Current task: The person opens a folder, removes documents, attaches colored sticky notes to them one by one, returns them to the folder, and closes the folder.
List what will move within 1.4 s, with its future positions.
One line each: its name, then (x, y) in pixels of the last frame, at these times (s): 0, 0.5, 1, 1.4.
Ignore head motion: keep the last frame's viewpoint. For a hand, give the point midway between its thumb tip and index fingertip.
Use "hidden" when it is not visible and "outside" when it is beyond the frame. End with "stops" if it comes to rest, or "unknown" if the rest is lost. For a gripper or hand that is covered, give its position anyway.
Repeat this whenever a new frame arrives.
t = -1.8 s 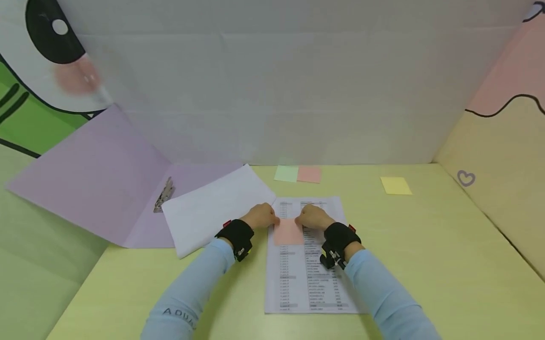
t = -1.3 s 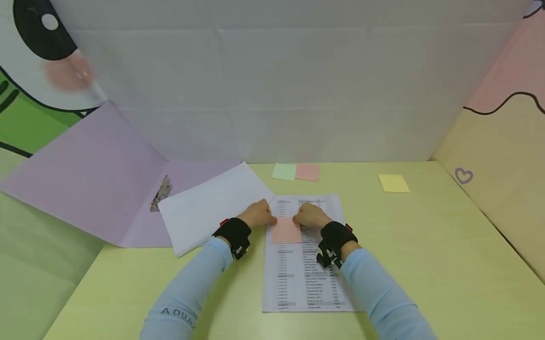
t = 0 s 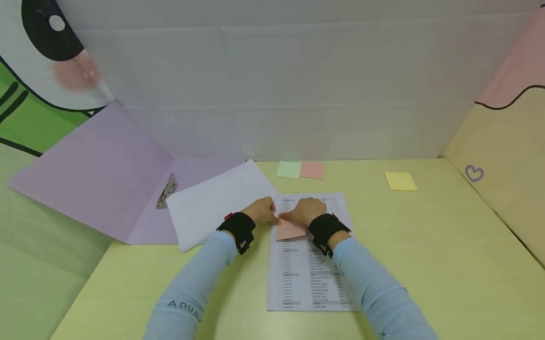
right hand: (284, 216) (292, 214) (299, 217) (291, 217)

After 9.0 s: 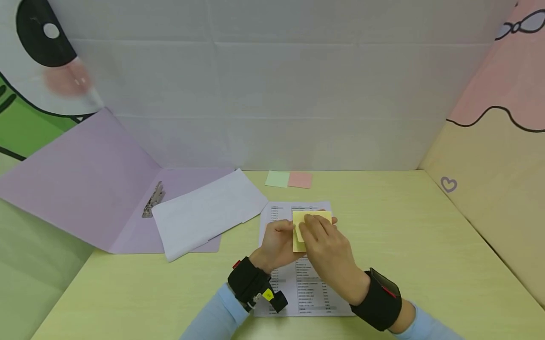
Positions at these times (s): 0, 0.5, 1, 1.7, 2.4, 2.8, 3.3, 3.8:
single yellow sticky note: (310, 222) (309, 222) (313, 223) (313, 225) (318, 219) (322, 217) (324, 213) (328, 210)
right hand: (299, 228) (301, 228) (306, 226) (311, 231) (317, 227) (321, 223) (323, 221) (328, 217)

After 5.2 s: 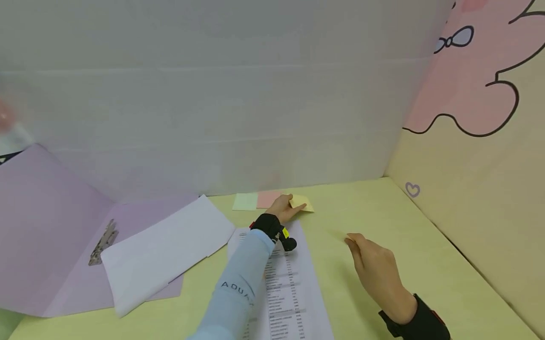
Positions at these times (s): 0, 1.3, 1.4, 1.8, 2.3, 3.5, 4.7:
single yellow sticky note: (342, 236) (330, 242) (329, 241) (322, 247) (306, 261) (299, 302) (287, 246)
left hand: (285, 196) (275, 198) (276, 198) (288, 218) (279, 259) (270, 289) (264, 238)
right hand: (339, 241) (326, 247) (325, 247) (322, 247) (304, 262) (302, 282) (288, 233)

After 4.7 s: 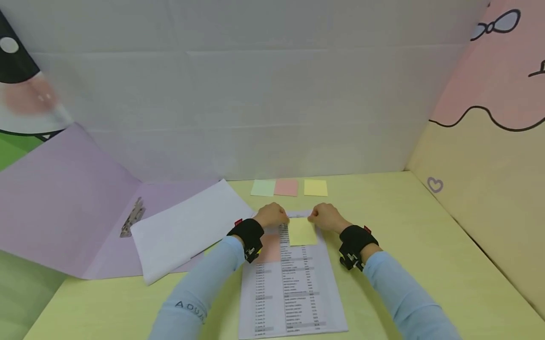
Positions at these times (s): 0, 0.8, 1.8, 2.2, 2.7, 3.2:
right hand: (303, 220) (302, 220) (301, 220) (301, 220) (289, 220) (297, 219)

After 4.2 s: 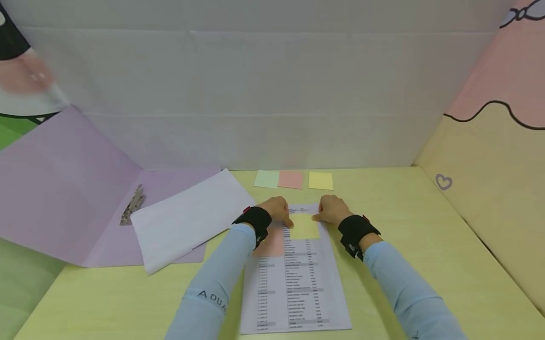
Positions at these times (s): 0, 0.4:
right hand: (309, 217) (298, 220)

